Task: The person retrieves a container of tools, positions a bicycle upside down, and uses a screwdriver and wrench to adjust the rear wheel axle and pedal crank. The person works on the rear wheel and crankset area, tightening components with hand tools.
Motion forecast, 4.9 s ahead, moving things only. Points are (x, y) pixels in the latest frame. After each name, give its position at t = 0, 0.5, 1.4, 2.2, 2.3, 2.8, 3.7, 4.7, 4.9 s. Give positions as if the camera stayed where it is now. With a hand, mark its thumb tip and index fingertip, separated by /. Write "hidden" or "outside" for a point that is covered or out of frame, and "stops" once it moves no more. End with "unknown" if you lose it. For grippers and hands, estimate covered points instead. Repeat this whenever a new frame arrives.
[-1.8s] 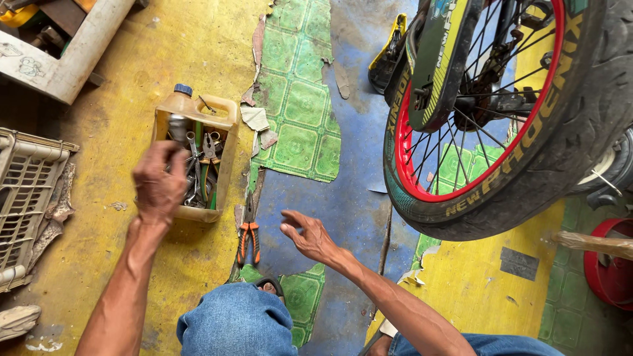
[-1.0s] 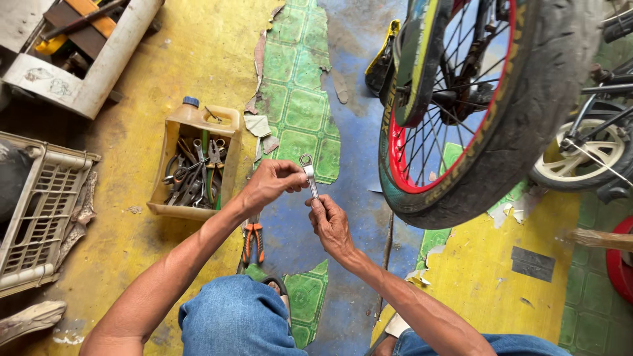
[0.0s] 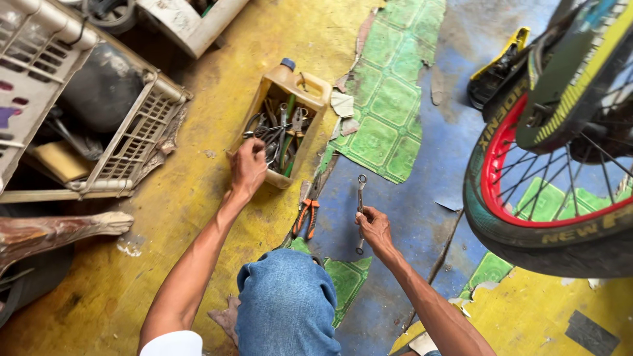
metal ring wrench: (360, 214) (338, 206) stops
green-handled screwdriver: (289, 109) (289, 109) (289, 109) (289, 109) (291, 115) (301, 138) (411, 142) (460, 99) (464, 101)
left hand: (260, 152)/(264, 145) (289, 145)/(282, 121) (277, 138)/(260, 100) (283, 130)/(277, 125) (281, 125)/(280, 125) (298, 147)/(293, 138) (415, 151)/(411, 135) (448, 97)/(441, 86) (447, 99)/(441, 87)
right hand: (357, 213)/(357, 208) (361, 221)/(364, 213) (362, 223)/(363, 215) (364, 223)/(365, 216) (365, 224)/(366, 218) (363, 221)/(363, 214) (443, 155)/(429, 155) (499, 110)/(484, 106) (501, 110)/(486, 105)

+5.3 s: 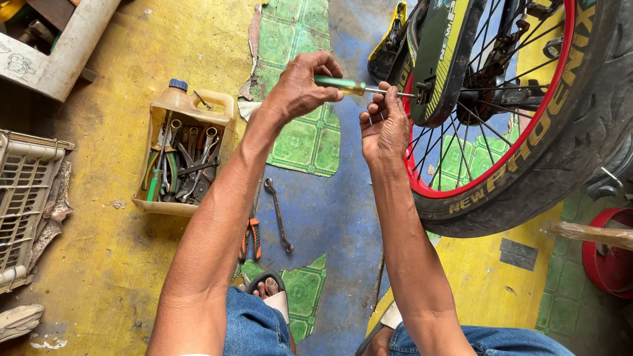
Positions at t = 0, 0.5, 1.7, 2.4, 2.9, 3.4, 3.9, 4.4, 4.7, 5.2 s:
green-handled screwdriver: (361, 88) (366, 87) (365, 87) (336, 117) (342, 119) (362, 135) (322, 178) (336, 228) (334, 237) (317, 189)
left hand: (341, 95)/(337, 81) (347, 54)/(332, 88) (355, 64)/(339, 74) (402, 89)/(404, 80) (411, 97)/(413, 90) (398, 101)/(400, 94) (352, 118)/(353, 117) (301, 178)/(303, 177) (289, 179)/(289, 173) (278, 169)/(280, 167)
right hand: (397, 89)/(385, 87) (399, 90)/(390, 84) (409, 88)/(397, 87) (398, 97)/(396, 99) (401, 106)/(399, 95) (380, 108)/(375, 116) (343, 152)/(343, 164) (330, 185)/(324, 195) (322, 196)/(317, 205) (306, 179)/(309, 178)

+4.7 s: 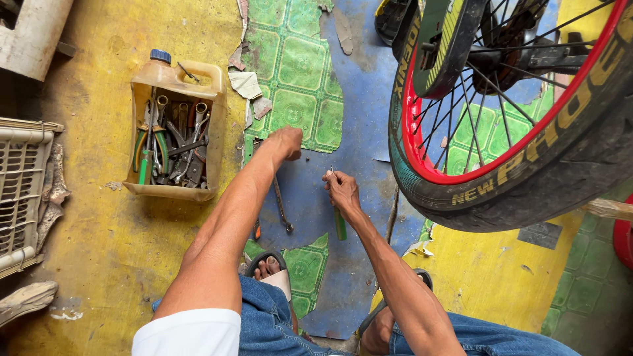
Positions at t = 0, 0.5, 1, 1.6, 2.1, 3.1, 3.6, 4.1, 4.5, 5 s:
green-handled screwdriver: (339, 214) (320, 163) (315, 159) (322, 193) (322, 196) (326, 202) (328, 204) (327, 204) (334, 203) (332, 202)
small screw with nut: (307, 159) hidden hidden (308, 157) (309, 159) (314, 163) (315, 165) (315, 165) (316, 163) (321, 158)
left hand: (291, 152)/(292, 146) (281, 142)/(283, 139) (296, 153)/(296, 143) (305, 161)/(305, 154) (308, 155)/(307, 154) (310, 163)/(310, 162) (314, 166)/(311, 165) (312, 167)/(312, 163) (316, 164)/(315, 160) (320, 159)/(320, 154)
right hand: (327, 171)/(322, 179) (310, 153)/(313, 151) (304, 152)/(308, 153) (307, 155)/(309, 157) (307, 158)/(310, 157) (311, 164)/(317, 160) (313, 166)/(317, 163) (313, 167)/(318, 163) (318, 167)/(317, 163) (324, 162)/(322, 159)

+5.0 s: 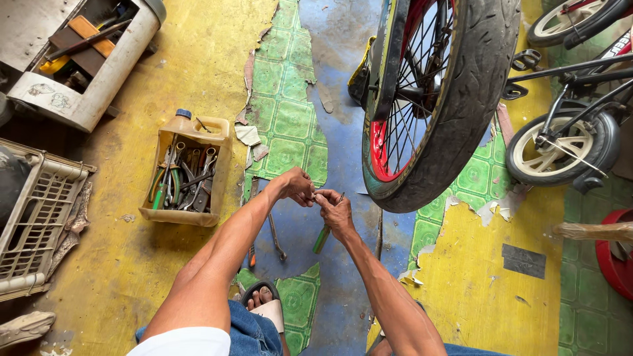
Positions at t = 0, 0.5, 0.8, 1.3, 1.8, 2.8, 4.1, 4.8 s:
green-handled screwdriver: (324, 232) (326, 237) (321, 238) (322, 238) (330, 225) (361, 251) (353, 230) (352, 216)
small screw with nut: (314, 196) (313, 202) (308, 202) (304, 207) stops
left hand: (313, 196)/(313, 192) (310, 198)/(310, 200) (308, 198)/(307, 201) (298, 188)/(295, 195) (300, 189)/(295, 195) (359, 4)/(374, 24) outside/(387, 9) (334, 82)/(328, 88)
right hand: (316, 196)/(314, 194) (311, 199)/(313, 199) (306, 197)/(309, 199) (317, 195)/(315, 201) (335, 191)/(329, 197) (354, 221)/(351, 229) (350, 217)/(352, 219) (348, 205)/(350, 212)

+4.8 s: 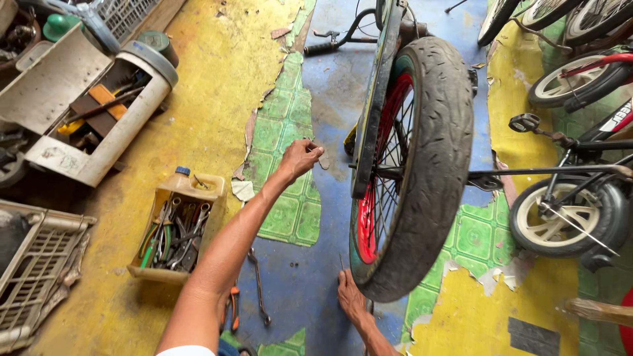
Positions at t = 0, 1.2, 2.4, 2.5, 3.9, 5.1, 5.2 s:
green-handled screwdriver: (343, 277) (514, 257) (511, 267) (506, 264) outside outside outside
left hand: (325, 146)/(321, 150) (186, 273)/(194, 273) (188, 313)/(200, 311) (166, 324)/(180, 325) outside outside outside
right hand: (339, 265)/(342, 272) (489, 233)/(496, 232) (496, 259)/(497, 274) (492, 258)/(494, 269) outside outside outside

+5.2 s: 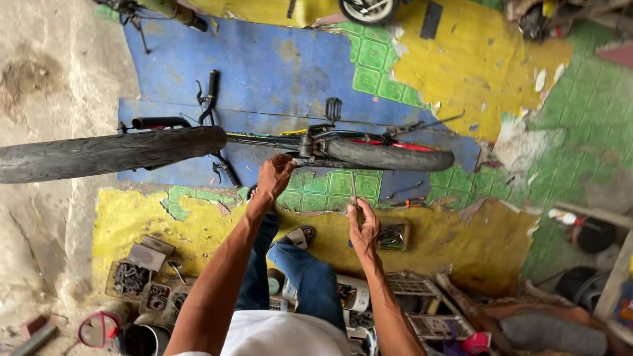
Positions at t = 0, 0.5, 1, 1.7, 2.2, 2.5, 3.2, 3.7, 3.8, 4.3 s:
green-handled screwdriver: (355, 200) (352, 239) (316, 230) (302, 171) (300, 158) (298, 159) (297, 156) stops
left hand: (306, 148)/(300, 144) (323, 182)/(319, 179) (292, 161)/(282, 155) (276, 145)/(291, 152) (284, 152)/(298, 154) (292, 150)/(294, 146) (290, 145)/(297, 140) (292, 145)/(297, 140) stops
right hand: (347, 191)/(349, 180) (350, 223)/(349, 217) (316, 225)/(316, 224) (301, 166)/(301, 163) (297, 152)/(299, 149) stops

